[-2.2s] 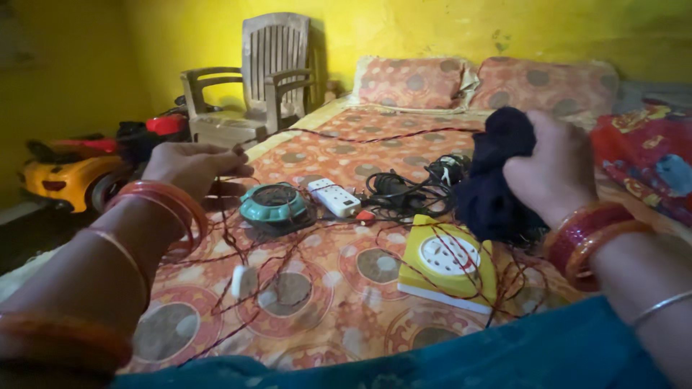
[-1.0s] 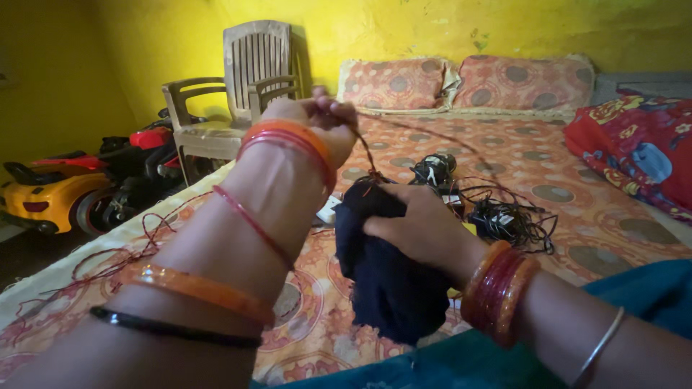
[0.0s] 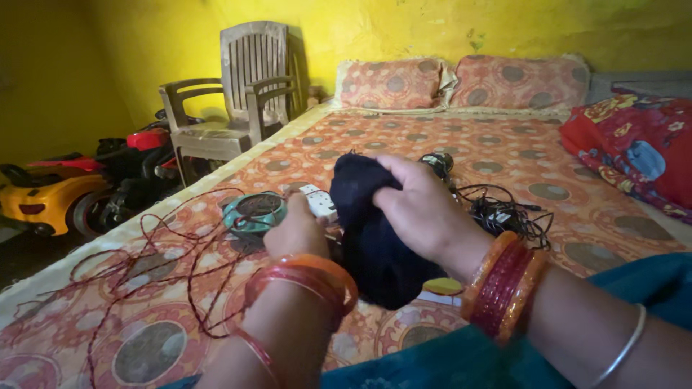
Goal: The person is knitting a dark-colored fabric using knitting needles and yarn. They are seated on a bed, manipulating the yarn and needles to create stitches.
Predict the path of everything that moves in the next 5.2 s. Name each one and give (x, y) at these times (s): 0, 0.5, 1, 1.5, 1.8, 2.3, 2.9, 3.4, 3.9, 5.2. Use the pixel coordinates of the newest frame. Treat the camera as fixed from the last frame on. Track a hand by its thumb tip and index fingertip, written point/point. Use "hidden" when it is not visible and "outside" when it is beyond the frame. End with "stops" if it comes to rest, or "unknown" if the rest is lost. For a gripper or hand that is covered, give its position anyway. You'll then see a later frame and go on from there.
dark navy cloth: (373, 236) (377, 240) (403, 205) (410, 225) (421, 206) (413, 226) (415, 222) (421, 226) (419, 232) (422, 241)
twisted red-black cord with white plug: (222, 283) (294, 169) (323, 123) (324, 135) (353, 115) (334, 139) (337, 137) (350, 144) (352, 149) (330, 166)
left hand: (299, 199)/(316, 215) (359, 195)/(363, 189) (368, 150)/(371, 149) (367, 161)/(376, 159) (391, 152)/(397, 152) (382, 165)/(385, 163) (387, 164)/(388, 166) (399, 174)/(393, 173) (399, 178)/(395, 177) (375, 172)/(379, 180)
right hand: (378, 196)/(357, 171) (351, 193)/(352, 181) (388, 156)/(379, 147) (386, 158)/(384, 155) (407, 136)/(401, 142) (392, 159)/(389, 159) (395, 149)/(390, 150) (394, 152)/(395, 153) (395, 153)/(393, 153) (390, 169)/(388, 174)

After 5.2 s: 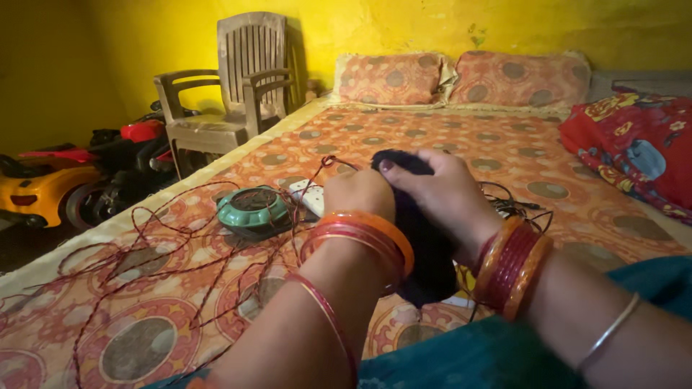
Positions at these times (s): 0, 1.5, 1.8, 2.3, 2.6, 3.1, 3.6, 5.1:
dark navy cloth: (422, 240) (400, 286) (393, 263) (394, 267) (416, 214) (403, 200) (419, 227) (425, 243)
twisted red-black cord with white plug: (328, 161) (233, 270) (228, 258) (225, 263) (331, 307) (327, 294) (338, 251) (337, 213)
left hand: (374, 168)/(378, 176) (370, 172)/(385, 183) (370, 172)/(373, 185) (357, 179)/(344, 192) (340, 169)/(345, 182) (355, 162)/(356, 160) (372, 183)/(355, 162) (378, 174)/(355, 189)
right hand: (391, 165)/(388, 170) (352, 182)/(344, 175) (364, 170)/(355, 167) (364, 177)/(350, 179) (401, 132)/(392, 148) (379, 165)/(364, 107) (371, 183)/(366, 151) (396, 186)/(392, 164)

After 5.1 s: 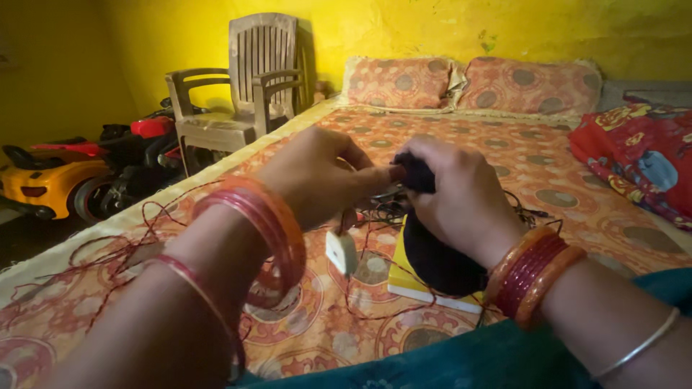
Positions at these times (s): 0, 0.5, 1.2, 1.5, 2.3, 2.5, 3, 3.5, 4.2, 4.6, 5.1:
dark navy cloth: (436, 249) (426, 215) (465, 210) (479, 222) (432, 211) (472, 214) (419, 215) (461, 211) (419, 218) (427, 208) (503, 194)
twisted red-black cord with white plug: (348, 216) (357, 160) (404, 115) (404, 126) (387, 137) (392, 130) (375, 152) (389, 130) (373, 154) (388, 134) (397, 187)
left hand: (391, 178)/(367, 193) (341, 158)/(341, 168) (367, 109)/(366, 112) (347, 118)/(344, 123) (370, 134)/(372, 137) (343, 120)/(347, 123) (360, 149)/(354, 152) (348, 120)/(351, 118) (356, 151)/(352, 145) (373, 128)/(376, 122) (357, 217)/(359, 222)
right hand: (408, 191)/(404, 168) (396, 171)/(393, 139) (444, 152)/(451, 132) (470, 166)/(472, 136) (417, 173)/(412, 139) (460, 168)/(460, 135) (398, 179)/(386, 137) (448, 164)/(450, 145) (386, 182)/(383, 122) (413, 162)/(403, 147) (494, 141)/(488, 117)

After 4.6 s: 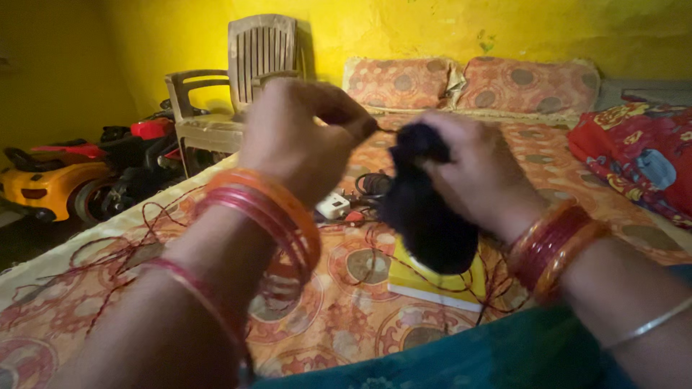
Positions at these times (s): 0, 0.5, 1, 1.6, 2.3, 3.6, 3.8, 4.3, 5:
dark navy cloth: (427, 205) (503, 191) (452, 229) (486, 216) (443, 214) (469, 210) (460, 228) (439, 200) (427, 189)
twisted red-black cord with white plug: (387, 131) (397, 185) (407, 218) (379, 125) (401, 149) (389, 145) (383, 154) (391, 140) (367, 116)
left hand: (373, 125)/(375, 119) (357, 214)/(359, 220) (423, 180)/(411, 188) (364, 152)/(368, 164) (378, 149)/(386, 149) (331, 158)/(352, 165) (351, 175)/(358, 196) (385, 149)/(380, 155) (328, 107)/(333, 114)
right hand: (413, 159)/(402, 144) (495, 138)/(488, 113) (442, 172)/(423, 151) (453, 164)/(472, 110) (436, 165)/(416, 138) (442, 164)/(436, 148) (437, 178)/(422, 159) (421, 150)/(399, 131) (416, 144)/(410, 131)

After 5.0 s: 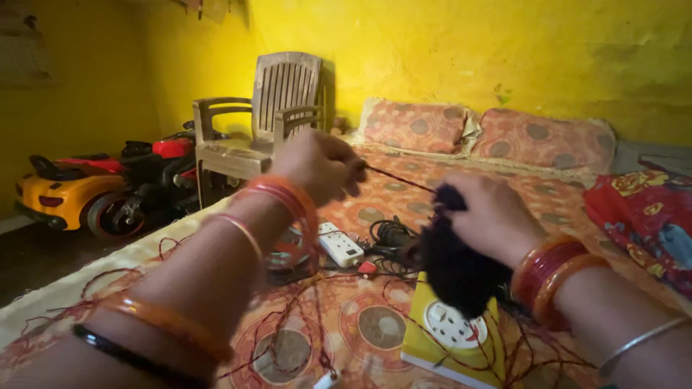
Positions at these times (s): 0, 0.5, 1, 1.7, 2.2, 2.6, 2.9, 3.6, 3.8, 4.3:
dark navy cloth: (454, 257) (433, 237) (435, 258) (433, 314) (485, 286) (415, 272) (412, 299) (439, 262) (388, 325) (459, 275)
twisted red-black cord with white plug: (398, 178) (386, 187) (385, 183) (403, 225) (426, 238) (390, 229) (397, 229) (381, 222) (209, 284) (403, 220)
left hand: (360, 169)/(364, 174) (369, 184)/(365, 194) (339, 174)/(348, 182) (416, 251)/(409, 252) (396, 228)/(386, 243) (385, 235)/(384, 237) (396, 243)/(398, 242) (361, 218)/(362, 222) (380, 233)/(385, 224) (345, 216)/(363, 215)
right hand: (445, 209)/(439, 195) (426, 206)/(427, 160) (439, 222)/(433, 215) (440, 272)/(420, 245) (484, 246)/(476, 218) (424, 243)/(425, 206) (423, 272)/(402, 236) (455, 247)/(442, 199) (405, 278)/(389, 218) (464, 243)/(458, 225)

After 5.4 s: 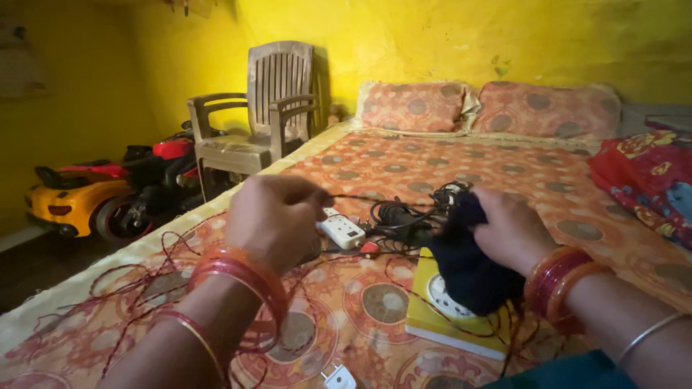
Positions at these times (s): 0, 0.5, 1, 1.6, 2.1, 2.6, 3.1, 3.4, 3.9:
dark navy cloth: (469, 259) (448, 227) (396, 251) (467, 231) (437, 257) (480, 238) (400, 252) (392, 259) (419, 273)
twisted red-black cord with white plug: (373, 199) (359, 186) (212, 266) (383, 198) (383, 221) (392, 199) (204, 262) (204, 265) (394, 214)
left hand: (318, 197)/(327, 196) (291, 183)/(291, 186) (381, 195)/(379, 189) (324, 212)/(337, 216) (394, 229)/(387, 214) (354, 200)/(350, 210) (369, 210)/(368, 209) (365, 204)/(374, 198) (373, 214)/(383, 212)
right hand: (471, 223)/(462, 199) (473, 190)/(487, 165) (416, 224)/(399, 177) (481, 200)/(473, 170) (432, 222)/(430, 198) (476, 204)/(479, 181) (412, 226)/(397, 178) (400, 241)/(392, 195) (420, 251)/(422, 219)

